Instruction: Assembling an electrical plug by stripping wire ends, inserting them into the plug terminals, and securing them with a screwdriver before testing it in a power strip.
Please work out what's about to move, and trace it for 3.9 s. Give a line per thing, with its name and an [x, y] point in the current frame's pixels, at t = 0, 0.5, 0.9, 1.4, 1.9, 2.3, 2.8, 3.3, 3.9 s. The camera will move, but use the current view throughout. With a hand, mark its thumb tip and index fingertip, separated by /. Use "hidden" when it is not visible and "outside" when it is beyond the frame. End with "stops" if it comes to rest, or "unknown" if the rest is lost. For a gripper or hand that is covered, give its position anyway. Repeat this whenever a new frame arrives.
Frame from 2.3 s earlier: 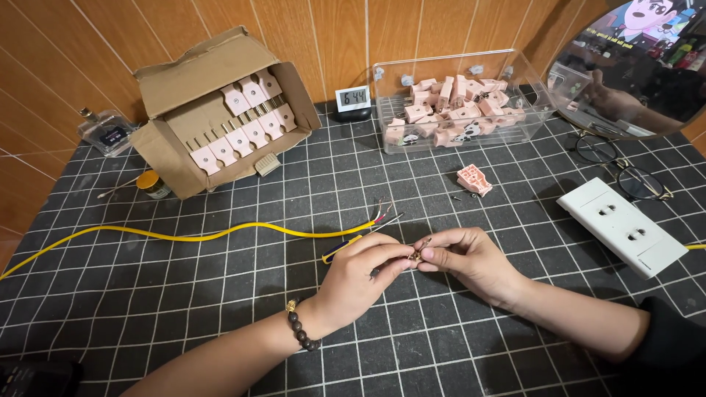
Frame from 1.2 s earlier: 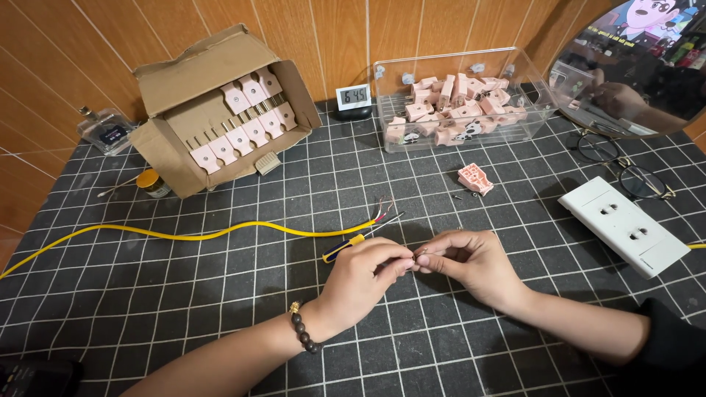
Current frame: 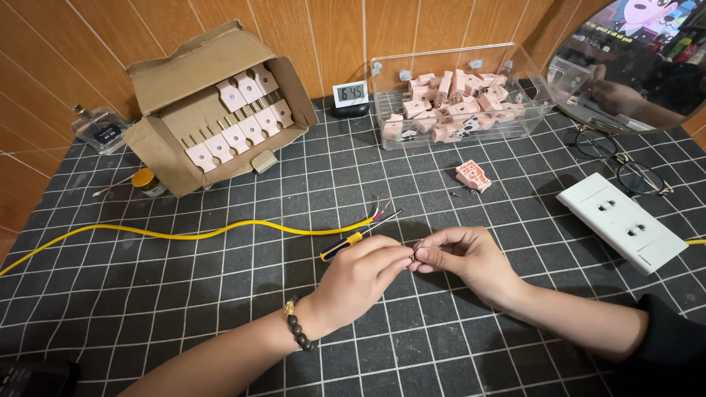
metal plug prong: [417, 249] [417, 249] [419, 246] [429, 231] [430, 229] [425, 234] [420, 249] [415, 255] [417, 259]
left hand: [406, 257]/[414, 252] [411, 260]/[412, 255] [406, 258]/[416, 253] [377, 241]/[382, 226] [410, 293]/[406, 287] [406, 269]/[411, 262] [394, 250]/[403, 248] [401, 257]/[409, 251] [405, 260]/[413, 250]
right hand: [413, 252]/[414, 251] [415, 250]/[413, 248] [423, 253]/[418, 251] [433, 237]/[428, 234] [429, 230]/[425, 229] [426, 238]/[422, 237] [417, 257]/[413, 256] [417, 269]/[414, 262] [418, 270]/[413, 264]

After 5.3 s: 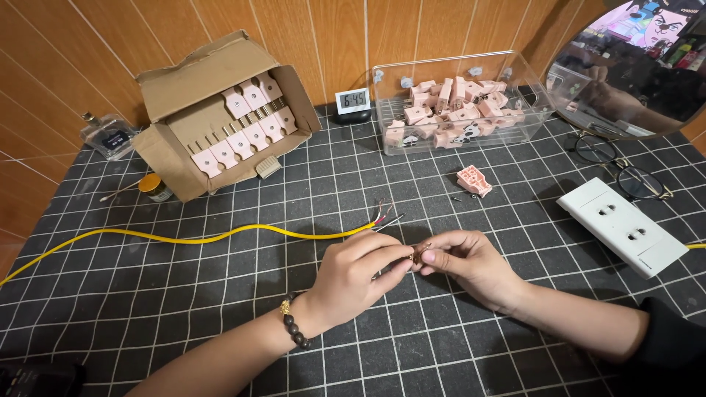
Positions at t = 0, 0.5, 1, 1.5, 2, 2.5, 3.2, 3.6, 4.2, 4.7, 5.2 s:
yellow and blue screwdriver: [392, 221] [392, 221] [392, 221] [392, 221] [392, 221] [363, 238] [371, 222] [368, 227] [366, 230] [364, 217] [384, 245]
metal plug prong: [421, 250] [423, 250] [421, 253] [422, 254] [420, 256] [432, 232] [436, 228] [437, 228] [435, 227] [441, 216] [438, 219]
left hand: [407, 257]/[412, 251] [412, 266]/[416, 253] [412, 266]/[410, 255] [412, 268]/[413, 261] [412, 266]/[408, 262] [351, 258]/[356, 236] [369, 211]/[376, 214] [361, 206]/[358, 239] [368, 229]/[380, 227] [367, 225]/[371, 216] [356, 236]/[355, 230]
right hand: [423, 255]/[417, 251] [425, 263]/[420, 253] [424, 261]/[420, 257] [423, 262]/[419, 260] [424, 263]/[418, 261] [433, 232]/[431, 229] [438, 231]/[435, 227] [438, 231]/[436, 228] [437, 229]/[435, 228] [446, 214]/[443, 211] [440, 220]/[435, 215]

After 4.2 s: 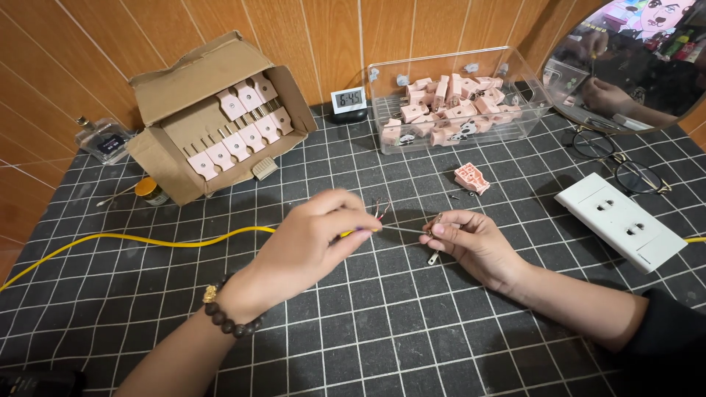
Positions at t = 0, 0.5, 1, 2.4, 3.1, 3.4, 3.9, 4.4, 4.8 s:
yellow electrical cable: [197, 244] [197, 244] [198, 243] [221, 250] [216, 270] stops
yellow and blue screwdriver: [362, 229] [361, 216] [381, 244] [381, 244] [372, 252] [380, 246] [366, 219] [366, 225] [373, 231]
left hand: [364, 229]/[376, 227] [364, 224]/[367, 215] [353, 235]/[352, 229] [386, 262]/[395, 259] [390, 261]/[393, 254] [365, 262]/[378, 241] [362, 217]/[366, 217] [363, 219]/[363, 226] [366, 236]/[376, 227]
right hand: [435, 227]/[432, 226] [443, 211]/[440, 208] [437, 217]/[432, 213] [434, 224]/[424, 217] [434, 226]/[425, 225] [433, 223]/[427, 222] [437, 217]/[432, 216] [436, 219]/[431, 218] [432, 222]/[428, 221]

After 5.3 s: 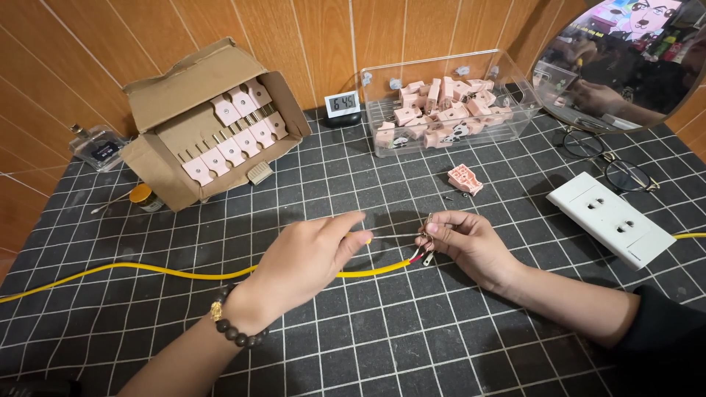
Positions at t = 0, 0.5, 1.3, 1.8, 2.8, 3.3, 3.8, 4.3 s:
yellow and blue screwdriver: [370, 236] [366, 237] [376, 256] [372, 250] [378, 262] [380, 265] [377, 259] [376, 257]
metal plug prong: [427, 226] [429, 223] [423, 219] [404, 195] [417, 205] [420, 207] [417, 208] [414, 205]
metal plug prong: [428, 258] [428, 258] [428, 258] [428, 258] [436, 213] stops
left hand: [362, 236]/[363, 223] [368, 247]/[364, 230] [382, 264]/[382, 254] [381, 256]/[381, 248] [379, 264]/[388, 250] [377, 268]/[386, 257] [378, 262]/[385, 253] [376, 261]/[382, 252]
right hand: [427, 226]/[423, 225] [430, 221]/[425, 220] [433, 208]/[426, 205] [435, 255]/[432, 255] [442, 208]/[437, 207] [439, 211]/[435, 209] [438, 207]/[430, 204] [438, 213]/[430, 208]

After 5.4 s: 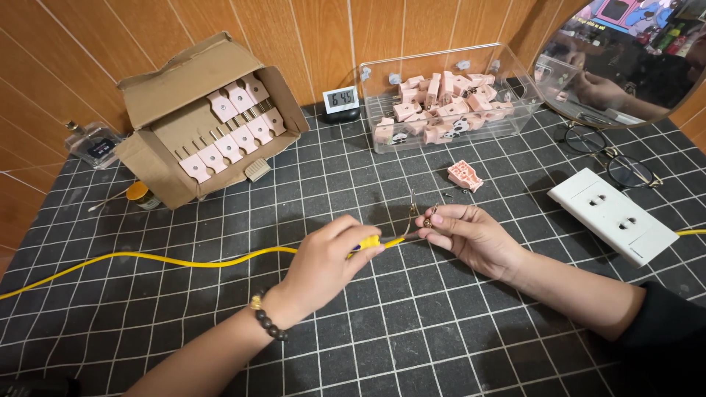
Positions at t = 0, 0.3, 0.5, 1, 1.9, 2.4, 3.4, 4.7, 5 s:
yellow and blue screwdriver: [371, 241] [369, 221] [363, 229] [366, 231] [364, 234] [364, 238] [364, 236] [330, 213] [330, 213]
metal plug prong: [414, 205] [414, 206] [414, 207] [415, 210] [414, 213] [414, 214] [415, 213] [414, 209] [400, 180]
metal plug prong: [429, 216] [428, 217] [428, 218] [427, 219] [426, 220] [426, 220] [425, 221] [426, 218] [409, 184]
left hand: [376, 247]/[378, 234] [366, 234]/[367, 213] [358, 228]/[360, 228] [363, 229]/[371, 224] [359, 242]/[370, 241] [362, 232]/[365, 240] [370, 245]/[367, 225] [383, 264]/[384, 252] [380, 239]/[386, 233]
right hand: [433, 217]/[422, 211] [433, 217]/[422, 209] [432, 218]/[422, 210] [430, 221]/[422, 214] [430, 221]/[421, 215] [428, 221]/[420, 216] [429, 220]/[421, 218] [430, 221]/[419, 214] [441, 199]/[434, 182]

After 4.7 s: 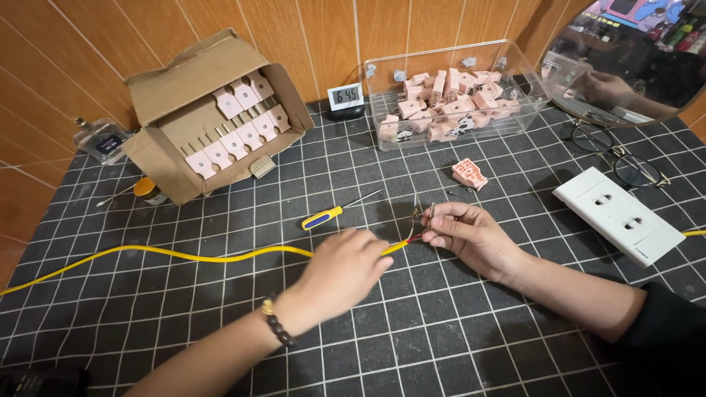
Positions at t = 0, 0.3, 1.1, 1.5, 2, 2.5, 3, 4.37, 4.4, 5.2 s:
yellow electrical cable: [210, 259] [205, 263] [211, 260] [213, 265] [221, 271] [218, 276] [220, 277] [226, 282] [227, 282] [220, 285]
metal plug prong: [417, 207] [403, 179] [413, 192] [410, 190] [429, 214] [420, 212] [424, 214] [426, 222] [428, 222] [418, 231]
metal plug prong: [429, 216] [412, 183] [423, 201] [418, 197] [444, 222] [434, 215] [436, 217] [440, 224] [439, 224] [430, 230]
pink ribbed plug housing half: [469, 171] [469, 171] [462, 172] [432, 214] [441, 212] [431, 216] [431, 223] [429, 242] [430, 243] [423, 248]
left hand: [386, 262]/[387, 250] [382, 237]/[389, 231] [386, 245]/[391, 236] [387, 247]/[394, 234] [395, 254]/[414, 240] [381, 250]/[404, 235] [381, 251]/[405, 238] [420, 229]/[425, 210] [424, 226]/[429, 209] [470, 189]/[469, 172]
right hand: [433, 219]/[422, 212] [444, 198]/[437, 181] [466, 183]/[461, 153] [438, 214]/[428, 208] [430, 215]/[421, 211] [426, 228]/[410, 217] [424, 233]/[414, 236] [414, 227]/[406, 250] [412, 228]/[405, 253] [407, 241]/[411, 266]

